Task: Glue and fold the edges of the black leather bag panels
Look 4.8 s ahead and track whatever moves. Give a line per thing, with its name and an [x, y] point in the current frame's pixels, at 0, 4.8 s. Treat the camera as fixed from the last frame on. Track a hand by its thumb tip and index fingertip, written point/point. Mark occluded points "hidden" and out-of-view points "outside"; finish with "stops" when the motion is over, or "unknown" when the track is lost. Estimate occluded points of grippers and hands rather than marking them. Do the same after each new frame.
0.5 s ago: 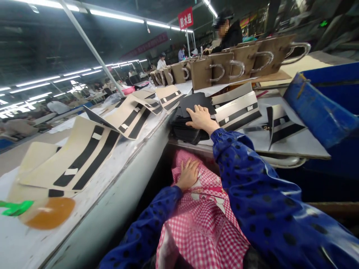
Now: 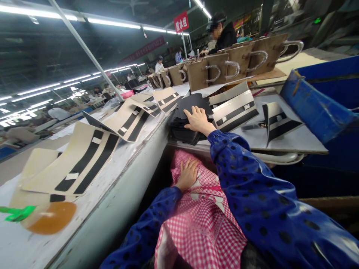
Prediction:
black leather lining panel: [192, 105] [192, 202]
cream and black bag panel with stripes: [79, 161] [176, 163]
left hand: [199, 170]/[198, 164] [103, 193]/[121, 185]
right hand: [185, 125]/[185, 111] [191, 183]/[190, 188]

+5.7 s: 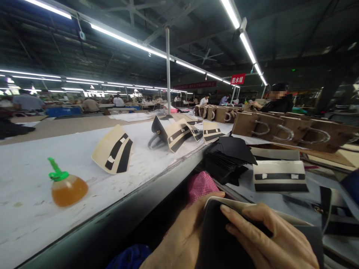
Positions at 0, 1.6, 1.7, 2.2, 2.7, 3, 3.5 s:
black leather lining panel: [224, 241] [225, 256] [224, 256] [228, 249] [232, 258] [222, 250] [229, 256]
cream and black bag panel with stripes: [238, 204] [222, 213] [221, 213] [229, 210] [223, 219] [220, 208] [220, 223]
left hand: [220, 227]/[222, 196] [216, 228]/[214, 215] [216, 225]/[218, 221] [200, 210]/[208, 213] [205, 224]/[211, 220] [195, 208]/[203, 210] [197, 227]/[207, 221]

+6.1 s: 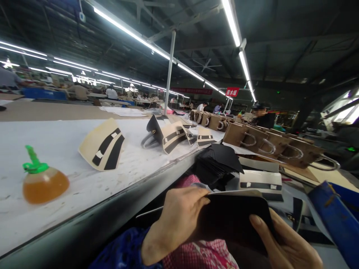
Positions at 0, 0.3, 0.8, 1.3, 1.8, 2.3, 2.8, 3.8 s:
black leather lining panel: [227, 220] [224, 230] [228, 239] [234, 241] [237, 251] [244, 259] hidden hidden
cream and black bag panel with stripes: [233, 193] [227, 197] [227, 209] [234, 206] [242, 218] [256, 230] [192, 220] [201, 216]
left hand: [207, 196]/[214, 196] [204, 206]/[210, 219] [200, 217]/[207, 235] [232, 215]/[240, 210] [233, 222]/[234, 240] [254, 232]/[247, 247] [182, 171]/[207, 171] [196, 206]/[197, 196]
right hand: [249, 213]/[245, 215] [254, 205]/[250, 210] [259, 216]/[260, 230] [254, 218]/[256, 232] [241, 220]/[243, 220] [266, 205]/[240, 211] [228, 209]/[233, 220] [217, 193]/[217, 200]

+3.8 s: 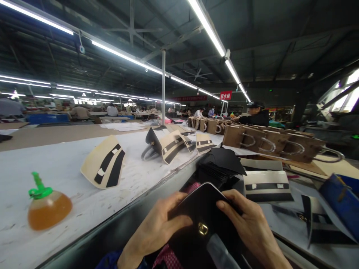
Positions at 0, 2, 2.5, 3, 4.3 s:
black leather lining panel: hidden [189, 236] [207, 231] outside hidden
cream and black bag panel with stripes: [202, 224] [189, 236] [207, 231] outside hidden
right hand: [216, 199]/[217, 206] [192, 227]/[199, 214] [274, 246]/[267, 249] outside unknown

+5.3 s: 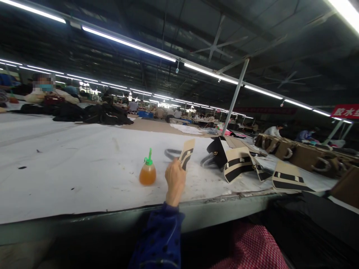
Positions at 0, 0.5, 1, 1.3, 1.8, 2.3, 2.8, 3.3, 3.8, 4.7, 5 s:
cream and black bag panel with stripes: [214, 189] [256, 227] outside outside outside outside outside outside outside outside outside

